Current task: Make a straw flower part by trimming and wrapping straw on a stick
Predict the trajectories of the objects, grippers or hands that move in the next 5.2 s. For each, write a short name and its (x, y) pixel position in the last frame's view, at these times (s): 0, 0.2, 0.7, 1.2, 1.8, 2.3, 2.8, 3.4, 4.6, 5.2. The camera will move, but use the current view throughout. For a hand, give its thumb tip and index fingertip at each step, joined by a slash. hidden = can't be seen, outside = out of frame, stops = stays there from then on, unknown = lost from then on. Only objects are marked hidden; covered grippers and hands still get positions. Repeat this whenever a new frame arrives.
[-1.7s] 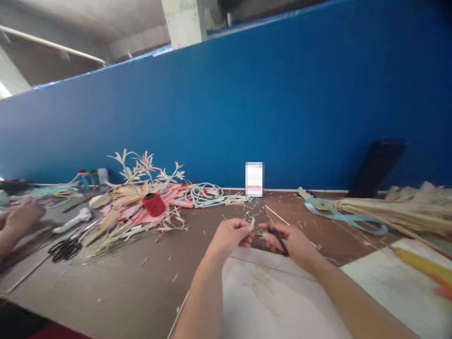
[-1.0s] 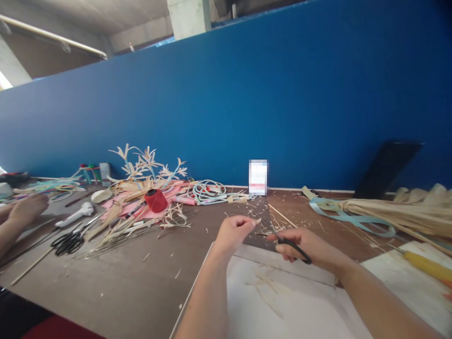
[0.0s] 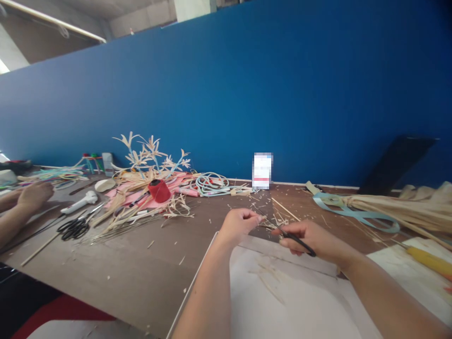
black-handled scissors: (291, 237) (291, 237) (291, 235) (292, 235) (292, 215) (289, 216) (281, 231) (280, 231) (287, 216) (287, 219)
small pale straw strip: (262, 218) (262, 218) (261, 216) (261, 216) (274, 223) (274, 225) (261, 215) (262, 215) (265, 215) (270, 217)
left hand: (263, 216)/(261, 222) (263, 217)/(261, 222) (258, 215)/(254, 221) (257, 214)/(254, 219) (270, 224)/(269, 227) (271, 227)/(271, 228) (263, 210)/(261, 207) (264, 211)/(261, 208) (265, 211)/(261, 211) (271, 213)/(266, 214)
right hand: (281, 240)/(271, 233) (281, 240)/(271, 232) (282, 238)/(273, 231) (281, 236)/(273, 229) (281, 220)/(277, 208) (278, 221)/(274, 209) (270, 233)/(262, 220) (270, 232)/(262, 222) (277, 219)/(274, 209) (276, 223)/(272, 210)

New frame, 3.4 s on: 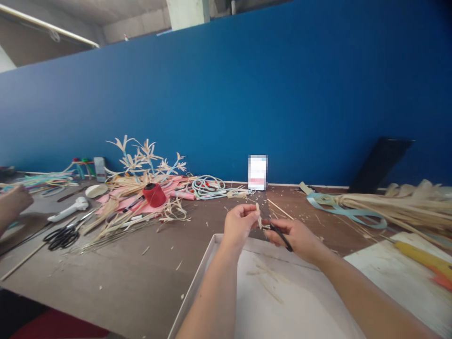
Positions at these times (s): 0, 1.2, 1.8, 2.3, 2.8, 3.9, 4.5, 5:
black-handled scissors: (276, 231) (282, 215) (283, 218) (281, 219) (275, 232) (277, 227) (288, 212) (288, 212)
small pale straw strip: (258, 216) (261, 216) (266, 217) (249, 205) (245, 204) (263, 210) (269, 212) (271, 218)
left hand: (260, 211)/(258, 208) (262, 211)/(258, 212) (267, 213)/(262, 214) (257, 207)/(255, 209) (252, 204)/(250, 207) (263, 213)/(262, 216) (269, 215)/(267, 217) (275, 219)/(271, 219)
right hand: (267, 232)/(259, 222) (273, 219)/(270, 210) (273, 222)/(268, 210) (271, 225)/(266, 212) (267, 237)/(257, 222) (268, 227)/(261, 219) (278, 215)/(274, 204) (278, 217)/(275, 205)

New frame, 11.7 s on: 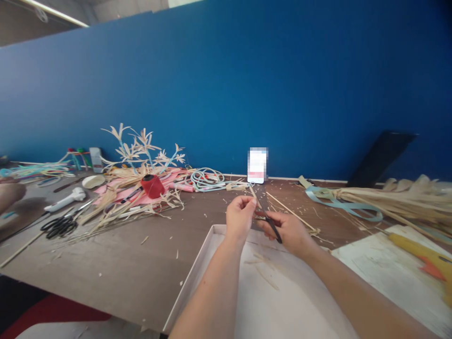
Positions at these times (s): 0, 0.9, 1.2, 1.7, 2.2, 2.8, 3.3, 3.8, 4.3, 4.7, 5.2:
black-handled scissors: (269, 221) (284, 207) (280, 209) (277, 212) (279, 209) (272, 224) (271, 224) (270, 224) (270, 224) (269, 224) (276, 210)
small pale straw strip: (254, 195) (266, 203) (263, 204) (262, 206) (259, 202) (246, 195) (245, 196) (244, 196) (244, 195) (245, 196) (250, 196)
left hand: (256, 200)/(255, 201) (268, 205)/(266, 207) (265, 203)/(263, 203) (261, 200)/(263, 201) (259, 201)/(258, 202) (247, 194)/(245, 197) (246, 194)/(245, 197) (245, 193)/(243, 195) (244, 193)/(242, 195) (244, 193)/(243, 195) (251, 195)/(250, 197)
right hand: (260, 224)/(254, 216) (273, 211)/(269, 200) (269, 214)/(267, 201) (268, 218)/(264, 203) (267, 214)/(264, 202) (262, 225)/(255, 217) (261, 226)/(255, 218) (260, 226)/(255, 217) (259, 226)/(255, 217) (259, 225)/(254, 218) (267, 214)/(263, 204)

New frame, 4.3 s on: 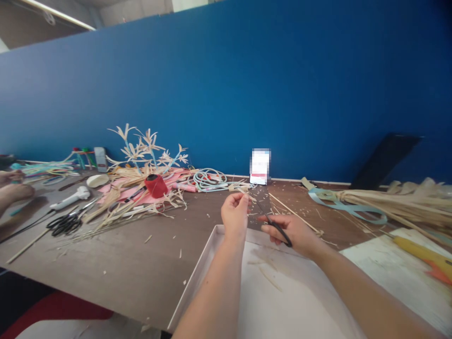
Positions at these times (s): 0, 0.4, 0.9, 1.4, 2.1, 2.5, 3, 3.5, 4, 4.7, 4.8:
black-handled scissors: (273, 225) (273, 224) (280, 211) (287, 207) (278, 212) (287, 207) (294, 204) (293, 205) stops
small pale straw strip: (248, 196) (248, 196) (254, 196) (266, 204) (269, 207) (266, 201) (256, 248) (257, 250) hidden hidden hidden
left hand: (248, 194)/(246, 195) (247, 193)/(246, 196) (255, 196)/(253, 198) (268, 205)/(266, 206) (273, 206)/(270, 207) (267, 205)/(266, 209) (255, 244)/(251, 246) (253, 246)/(253, 248) (255, 258)/(263, 261) stops
right hand: (263, 226)/(258, 218) (263, 226)/(257, 218) (271, 214)/(267, 205) (276, 211)/(272, 200) (269, 220)/(266, 202) (276, 210)/(272, 201) (283, 205)/(281, 200) stops

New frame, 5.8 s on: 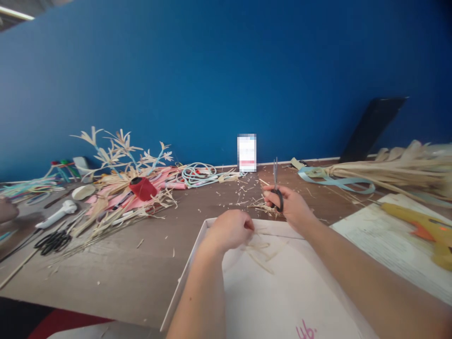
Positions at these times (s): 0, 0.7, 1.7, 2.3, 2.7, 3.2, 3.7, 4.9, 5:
black-handled scissors: (276, 188) (276, 188) (270, 197) (268, 199) (271, 194) stops
thin pale straw strip: (252, 233) (252, 232) (254, 206) (256, 205) (245, 221) (256, 236) hidden hidden hidden
thin pale straw strip: hidden hidden hidden hidden hidden hidden (252, 237) (253, 213) (254, 207)
left hand: (249, 233)/(253, 234) (249, 231)/(252, 231) (246, 207)/(249, 204) (253, 210)/(252, 212) (247, 214)/(246, 217) (249, 235)/(259, 234) (247, 235)/(254, 236) (250, 213)/(250, 216) (250, 209)/(249, 211)
right hand: (265, 193)/(265, 189) (266, 192)/(265, 188) (259, 205)/(256, 192) (258, 208)/(253, 194) (261, 201)/(258, 191) stops

